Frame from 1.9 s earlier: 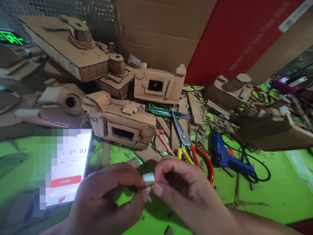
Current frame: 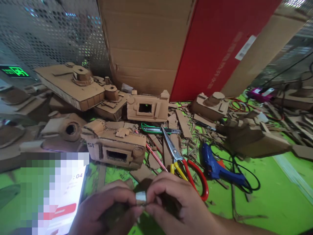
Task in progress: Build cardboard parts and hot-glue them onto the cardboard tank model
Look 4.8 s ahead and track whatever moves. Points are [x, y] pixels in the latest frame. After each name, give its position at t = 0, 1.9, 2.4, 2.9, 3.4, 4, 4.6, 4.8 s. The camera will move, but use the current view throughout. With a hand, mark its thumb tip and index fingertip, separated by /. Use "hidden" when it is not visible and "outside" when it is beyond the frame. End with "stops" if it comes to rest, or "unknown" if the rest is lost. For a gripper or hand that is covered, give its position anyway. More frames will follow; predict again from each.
small cardboard tube with white label: [141, 198] hidden [115, 178] [126, 188] [133, 190] [134, 187] [138, 193] [138, 192]
small flat cardboard piece: hidden hidden hidden [155, 152] [144, 182] [141, 185] [146, 190] [146, 190]
right hand: [147, 206]/[146, 208] [147, 209]/[126, 195] [159, 170]/[151, 165] [161, 152]/[156, 155] [150, 181]/[143, 176] [145, 189]/[139, 178] [135, 209]/[138, 186] [137, 206]/[139, 185]

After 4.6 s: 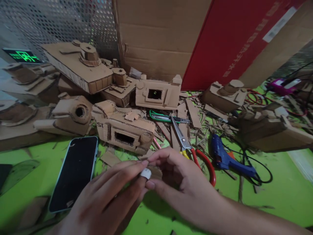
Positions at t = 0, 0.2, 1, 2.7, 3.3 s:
small cardboard tube with white label: [146, 174] [146, 173] [146, 173] [128, 168] [144, 178]
small flat cardboard piece: [155, 172] [155, 171] [153, 166] [139, 161] [151, 174]
left hand: [133, 185]/[147, 180] [132, 192]/[149, 184] [147, 181]/[149, 164] [132, 172]/[130, 158] [147, 177]/[141, 165]
right hand: [144, 187]/[147, 167] [146, 185]/[148, 166] [148, 180]/[150, 165] unknown

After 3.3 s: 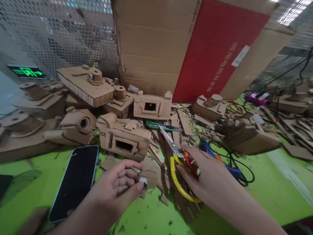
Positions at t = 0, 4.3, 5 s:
small cardboard tube with white label: [143, 182] hidden [134, 172]
small flat cardboard piece: [149, 178] hidden [141, 166]
right hand: [182, 162]/[178, 150] [167, 171]/[167, 168] [178, 176]/[180, 176]

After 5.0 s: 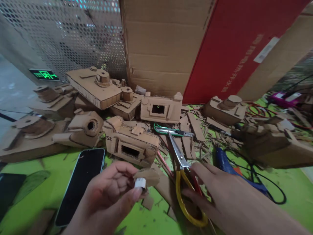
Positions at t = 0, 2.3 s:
right hand: [189, 187]/[191, 188] [208, 189]/[202, 178]

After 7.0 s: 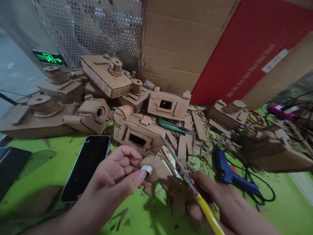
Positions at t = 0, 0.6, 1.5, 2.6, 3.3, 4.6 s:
small cardboard tube with white label: [147, 170] [149, 171] [165, 181] [154, 174] [158, 182] [151, 169]
small flat cardboard piece: [149, 166] [152, 169] [159, 179] hidden hidden [157, 172]
scissors with red and yellow handles: [195, 191] [187, 172] [187, 168] stops
blue hot glue gun: [226, 172] [226, 172] [226, 172] [226, 172] [226, 172] [287, 170]
left hand: [148, 170]/[142, 163] [154, 168]/[148, 164] [161, 186]/[160, 169] [158, 183]/[160, 167] [158, 188]/[166, 179] [155, 167]/[147, 178]
right hand: [190, 204]/[190, 196] [193, 185]/[200, 182] [164, 191]/[163, 178] [162, 185]/[156, 176] [164, 190]/[163, 187] [257, 172]/[257, 164]

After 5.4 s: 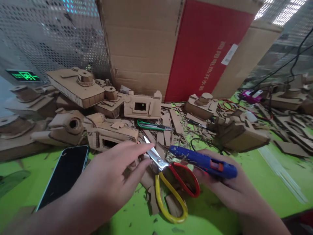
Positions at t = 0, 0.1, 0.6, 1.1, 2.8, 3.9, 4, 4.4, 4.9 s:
small cardboard tube with white label: hidden hidden hidden hidden hidden [118, 158] [121, 159] [128, 166] [129, 168]
blue hot glue gun: [204, 162] [208, 161] [216, 157] [225, 156] outside [190, 168] [189, 170] [185, 176] [187, 177]
left hand: [147, 161]/[152, 146] [154, 153]/[160, 139] [168, 148]/[166, 147] [183, 138]/[177, 140] unknown
right hand: [194, 167]/[191, 168] [197, 166]/[193, 167] [205, 162]/[204, 166] [208, 160]/[204, 159] outside/[296, 152] [175, 183]/[173, 182] [172, 184]/[174, 186] [169, 189]/[176, 198] [171, 191]/[171, 192]

